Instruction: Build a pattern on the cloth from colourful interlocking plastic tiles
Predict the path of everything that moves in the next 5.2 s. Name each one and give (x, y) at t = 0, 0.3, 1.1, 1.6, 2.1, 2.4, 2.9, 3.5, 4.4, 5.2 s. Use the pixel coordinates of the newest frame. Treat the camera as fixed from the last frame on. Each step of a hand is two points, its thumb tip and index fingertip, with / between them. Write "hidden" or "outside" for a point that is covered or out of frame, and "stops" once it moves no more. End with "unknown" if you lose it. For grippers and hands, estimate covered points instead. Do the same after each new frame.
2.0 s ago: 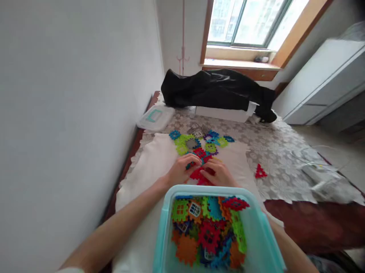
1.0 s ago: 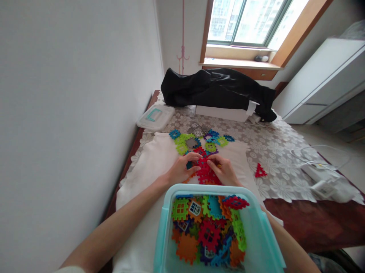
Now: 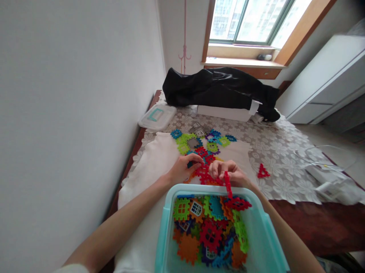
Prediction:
solid red square tile: (228, 184) (186, 249) stops
red four-pane window tile: (209, 161) (209, 161) (206, 163) (226, 179) (222, 197) (215, 209) stops
left hand: (202, 165)/(202, 164) (201, 165)/(202, 161) (197, 158)/(199, 157) (199, 169)/(201, 166) (195, 166)/(200, 166) (195, 165)/(200, 166) (197, 166)/(201, 166) stops
right hand: (226, 176)/(224, 180) (222, 169)/(213, 176) (211, 160)/(212, 165) (226, 167)/(230, 173) (228, 187)/(225, 186) (210, 168)/(210, 173) (206, 167)/(204, 160) (206, 166)/(204, 159) (206, 167)/(204, 166) (206, 169)/(203, 161)

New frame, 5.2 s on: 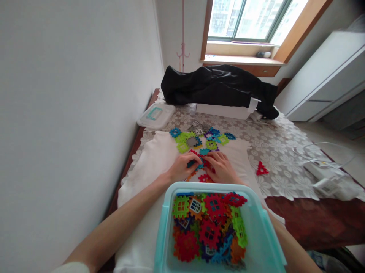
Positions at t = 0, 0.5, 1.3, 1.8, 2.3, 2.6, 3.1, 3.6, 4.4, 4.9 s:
red tile with white insert: (208, 164) (208, 163) (212, 162) (205, 159) (207, 171) (211, 176) (195, 204) stops
right hand: (205, 167)/(202, 159) (204, 167)/(203, 158) (207, 160)/(204, 159) (208, 158)/(207, 159) (212, 172)/(210, 170) (218, 176)/(218, 175) (223, 183)/(209, 176) (204, 165)/(201, 156) (203, 169)/(198, 164) (203, 167)/(201, 166)

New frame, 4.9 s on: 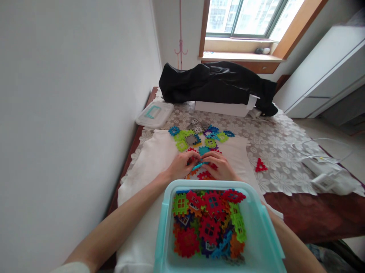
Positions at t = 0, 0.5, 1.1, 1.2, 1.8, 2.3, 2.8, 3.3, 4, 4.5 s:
light blue square tile: (197, 167) (222, 185) (217, 241) stops
light blue square tile: hidden (202, 162) (202, 162) (202, 162) (203, 161) (204, 153) (220, 204) (203, 252) stops
orange tile with white insert: hidden hidden hidden hidden hidden (204, 163) (204, 163) (204, 163) (205, 161) (209, 157)
right hand: (203, 165)/(201, 164) (229, 174)/(225, 177) (212, 159)/(209, 166) (206, 160)/(204, 160) (201, 168)/(199, 159) (209, 157)/(211, 155) (235, 190)/(222, 190) (203, 164)/(202, 153) (204, 162)/(202, 159) (211, 156)/(207, 157)

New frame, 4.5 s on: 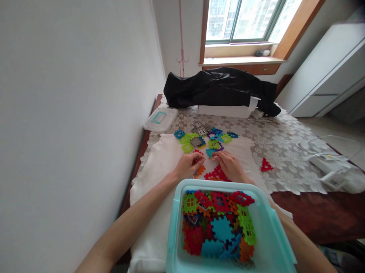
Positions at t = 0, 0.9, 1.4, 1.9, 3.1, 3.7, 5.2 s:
orange tile with white insert: (214, 158) (209, 160) (211, 158) (219, 160) (206, 192) stops
light blue square tile: (210, 152) (207, 157) stops
right hand: (216, 157)/(212, 157) (209, 163)/(209, 162) (211, 159)/(213, 162) (221, 160)/(219, 161) (228, 175)/(213, 178) (209, 167)/(206, 159) (209, 164)/(210, 165)

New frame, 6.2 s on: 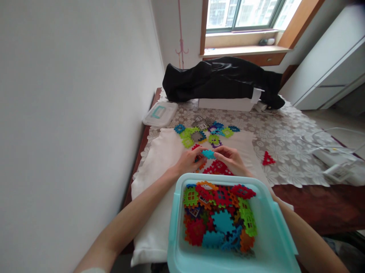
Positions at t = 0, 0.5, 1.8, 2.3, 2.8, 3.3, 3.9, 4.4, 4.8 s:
light blue square tile: (208, 154) (215, 169) (227, 188) stops
light blue square tile: hidden hidden hidden hidden hidden (198, 160) (207, 157) (215, 157) (221, 171)
left hand: (206, 160)/(208, 153) (206, 160)/(208, 160) (206, 161)/(208, 161) (204, 160)/(208, 160) (197, 166)/(208, 160) (200, 158)/(204, 151) (204, 152)/(204, 149) (211, 165)/(210, 156) (210, 171)/(211, 163)
right hand: (214, 155)/(213, 155) (221, 164)/(219, 164) (219, 160)/(214, 160) (208, 164)/(206, 165) (207, 165)/(206, 167) (207, 167)/(206, 163) (211, 157)/(210, 157) (221, 156)/(217, 150) (222, 168)/(219, 162)

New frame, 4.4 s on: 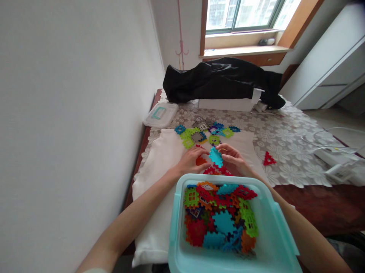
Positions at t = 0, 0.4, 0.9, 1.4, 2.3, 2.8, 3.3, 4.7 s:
light blue square tile: (216, 157) (221, 171) (226, 186) (213, 225) stops
left hand: (211, 165)/(210, 157) (211, 171)/(212, 163) (210, 170)/(211, 165) (208, 167)/(210, 161) (209, 163)/(206, 159) (210, 164)/(204, 159) (209, 166)/(208, 155) (203, 164)/(209, 149)
right hand: (222, 157)/(218, 150) (223, 169)/(220, 162) (231, 176)/(228, 175) (209, 160)/(208, 156) (210, 161)/(206, 159) unknown

